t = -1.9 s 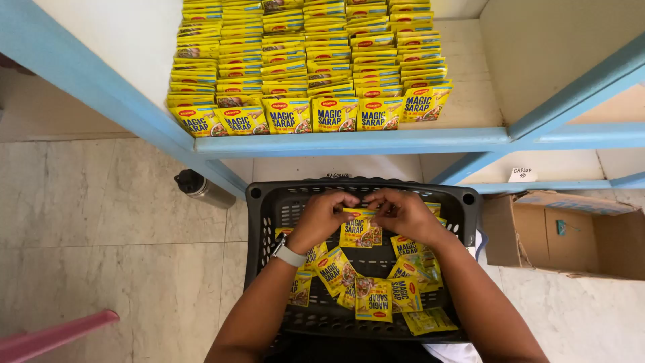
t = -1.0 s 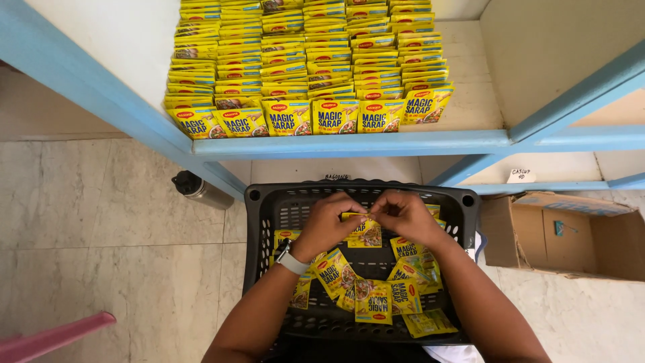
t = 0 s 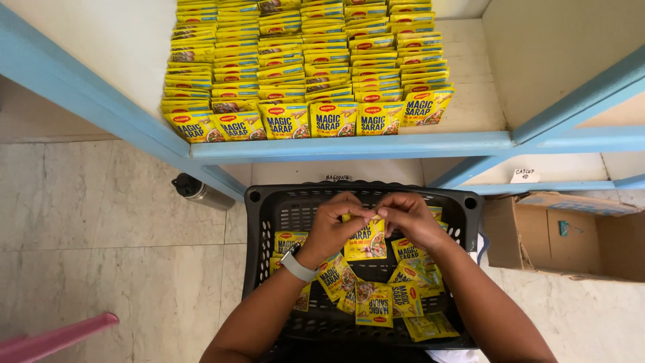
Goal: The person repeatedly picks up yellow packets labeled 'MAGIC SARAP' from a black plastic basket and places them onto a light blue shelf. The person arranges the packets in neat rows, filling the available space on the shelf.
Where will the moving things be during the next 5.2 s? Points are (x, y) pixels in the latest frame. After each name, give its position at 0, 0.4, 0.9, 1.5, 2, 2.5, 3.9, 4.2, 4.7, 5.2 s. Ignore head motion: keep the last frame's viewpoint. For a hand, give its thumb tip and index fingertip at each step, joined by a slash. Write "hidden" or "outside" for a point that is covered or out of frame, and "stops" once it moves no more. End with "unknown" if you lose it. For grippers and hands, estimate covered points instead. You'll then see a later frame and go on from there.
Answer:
yellow Magic Sarap packet: (365, 238) (367, 235) (369, 226) (368, 226) (367, 225) (365, 225) (421, 183) (439, 126) (434, 120) (427, 116)
left hand: (366, 221)/(371, 215) (366, 218)/(373, 209) (359, 205)/(362, 208) (362, 211)/(363, 205) (361, 209)/(361, 202) (363, 212)/(363, 207) (402, 197)/(406, 184) (435, 129)/(440, 122) (432, 111)/(431, 107) (426, 189)/(429, 186)
right hand: (381, 211)/(378, 214) (380, 211)/(377, 212) (377, 209)/(378, 208) (375, 208)/(376, 206) (376, 208)/(377, 207) (373, 212)/(373, 209) (422, 185)/(430, 176) (455, 124)/(463, 119) (441, 122)/(458, 105) (447, 121)/(466, 104)

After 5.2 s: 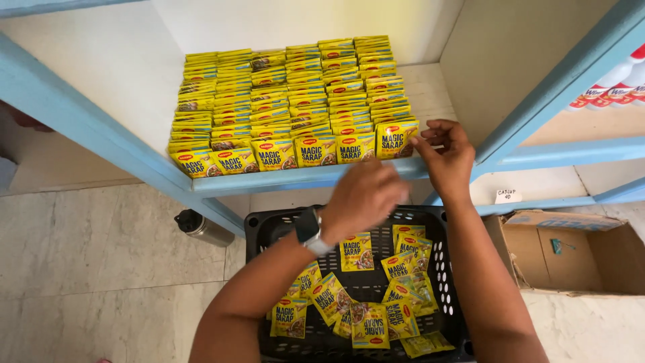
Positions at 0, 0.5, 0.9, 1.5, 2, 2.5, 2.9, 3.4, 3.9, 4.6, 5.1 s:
yellow Magic Sarap packet: (356, 252) (356, 252) (353, 242) (349, 234) (350, 239) (352, 238) (357, 243) (356, 246) (354, 242) (352, 238) (350, 237)
left hand: (399, 198)/(401, 195) (351, 268)/(354, 242) (347, 242)/(348, 227) (345, 234)/(350, 225) (345, 232)/(350, 224) (350, 228)/(354, 221) (351, 228)/(356, 221) (349, 229)/(354, 224) (349, 228)/(353, 219) (348, 223)/(349, 218) (344, 223)/(346, 219)
right hand: (415, 140)/(430, 125) (351, 259)/(353, 244) (363, 242)/(363, 226) (362, 228)/(363, 216) (363, 233)/(368, 229) (363, 227)/(364, 225) (366, 226)/(367, 222) (367, 224)/(367, 224) (362, 226)/(361, 227) (358, 225)/(360, 223) (359, 229)/(359, 219)

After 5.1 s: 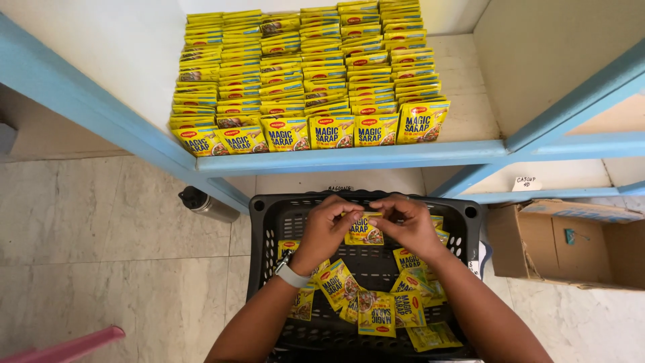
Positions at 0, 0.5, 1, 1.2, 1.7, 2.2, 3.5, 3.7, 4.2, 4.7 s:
yellow Magic Sarap packet: (364, 228) (399, 193) (423, 138) (424, 133) (423, 133) (418, 131) stops
yellow Magic Sarap packet: (339, 284) (339, 284) (339, 284) (339, 284) (339, 284) (339, 284) (363, 220) (363, 221) (368, 201) (468, 47)
left hand: (359, 214)/(361, 209) (391, 191)/(389, 188) (416, 131)/(419, 124) (414, 125)/(417, 120) (412, 126)/(416, 122) (397, 165)/(399, 159) (355, 215)/(354, 208) (352, 214)/(352, 211) (358, 211)/(354, 204) (436, 45)/(448, 23)
right hand: (373, 219)/(374, 209) (418, 185)/(420, 182) (447, 123)/(449, 122) (451, 120)/(451, 117) (441, 128)/(450, 115) (449, 128)/(458, 120) (378, 214)/(381, 212) (377, 215)/(383, 213) (386, 211)/(382, 205) (472, 63)/(466, 53)

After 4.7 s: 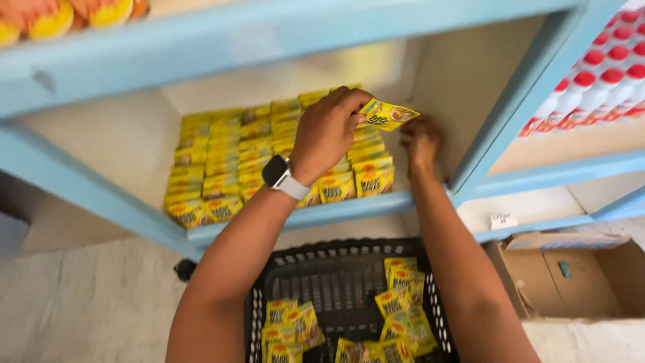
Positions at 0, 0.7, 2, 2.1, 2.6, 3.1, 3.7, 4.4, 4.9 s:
yellow Magic Sarap packet: (387, 115) (386, 81) (383, 92) (381, 91) (383, 91) (379, 97) stops
yellow Magic Sarap packet: (284, 354) (284, 354) (284, 354) (284, 354) (284, 354) (284, 354) (284, 354) (313, 346) (298, 292)
yellow Magic Sarap packet: outside outside outside outside outside outside outside (365, 345) (332, 269)
left hand: (365, 115)/(370, 101) (375, 70)/(380, 64) (375, 79)/(379, 78) (376, 79)/(379, 78) (373, 80)/(375, 79) (373, 73)/(375, 74) (316, 291)/(315, 282) (300, 345)/(320, 306) (304, 306)/(303, 276)
right hand: (415, 122)/(410, 115) (385, 139)/(389, 117) (383, 133)/(384, 122) (382, 133)/(383, 122) (383, 134)/(384, 123) (386, 133)/(387, 123) (413, 133)/(409, 133) (369, 353)/(353, 315) (353, 274)/(353, 252)

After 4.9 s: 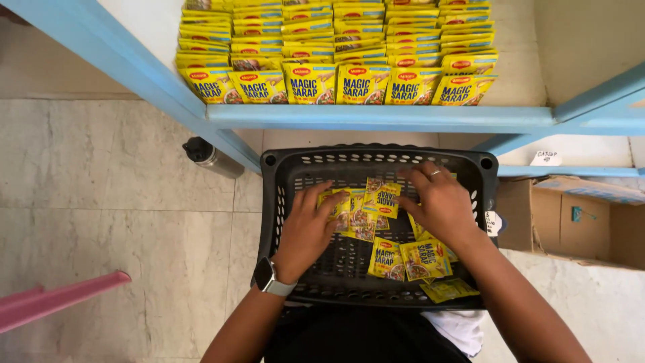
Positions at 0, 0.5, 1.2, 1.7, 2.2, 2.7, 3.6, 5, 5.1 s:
yellow Magic Sarap packet: (336, 210) (335, 209) (365, 236) (367, 244) (370, 249) (372, 230) outside outside outside
left hand: (337, 223)/(343, 193) (339, 226)/(336, 192) (363, 219)/(366, 209) (366, 227)/(370, 217) (362, 230)/(371, 221) (363, 230)/(368, 218) outside outside outside
right hand: (397, 199)/(401, 176) (371, 223)/(368, 206) (377, 219)/(378, 215) (383, 221)/(384, 216) (382, 226)/(385, 221) (390, 225)/(389, 222) outside outside outside

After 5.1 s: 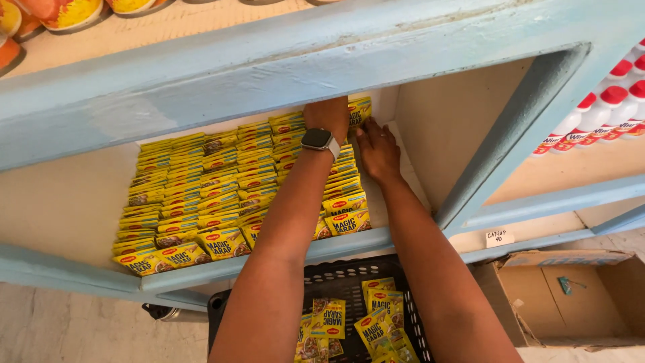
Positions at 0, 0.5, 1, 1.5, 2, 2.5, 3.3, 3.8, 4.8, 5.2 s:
yellow Magic Sarap packet: (329, 318) (329, 318) (329, 318) (329, 318) (326, 321) (316, 350) (315, 359) (345, 290) (363, 118) (364, 119)
left hand: (339, 95)/(337, 94) (348, 104)/(339, 93) (313, 337)/(311, 325) outside outside/(304, 356) (306, 357)/(300, 322) outside/(292, 358) (321, 273)/(326, 257) (357, 111)/(356, 106) (354, 107)/(351, 105)
right hand: (359, 131)/(368, 118) (362, 129)/(366, 119) (377, 131)/(374, 121) (377, 290)/(370, 281) (334, 353)/(319, 325) outside (327, 355)/(316, 340) (404, 141)/(387, 138) (400, 136)/(392, 133) (400, 135)/(392, 132)

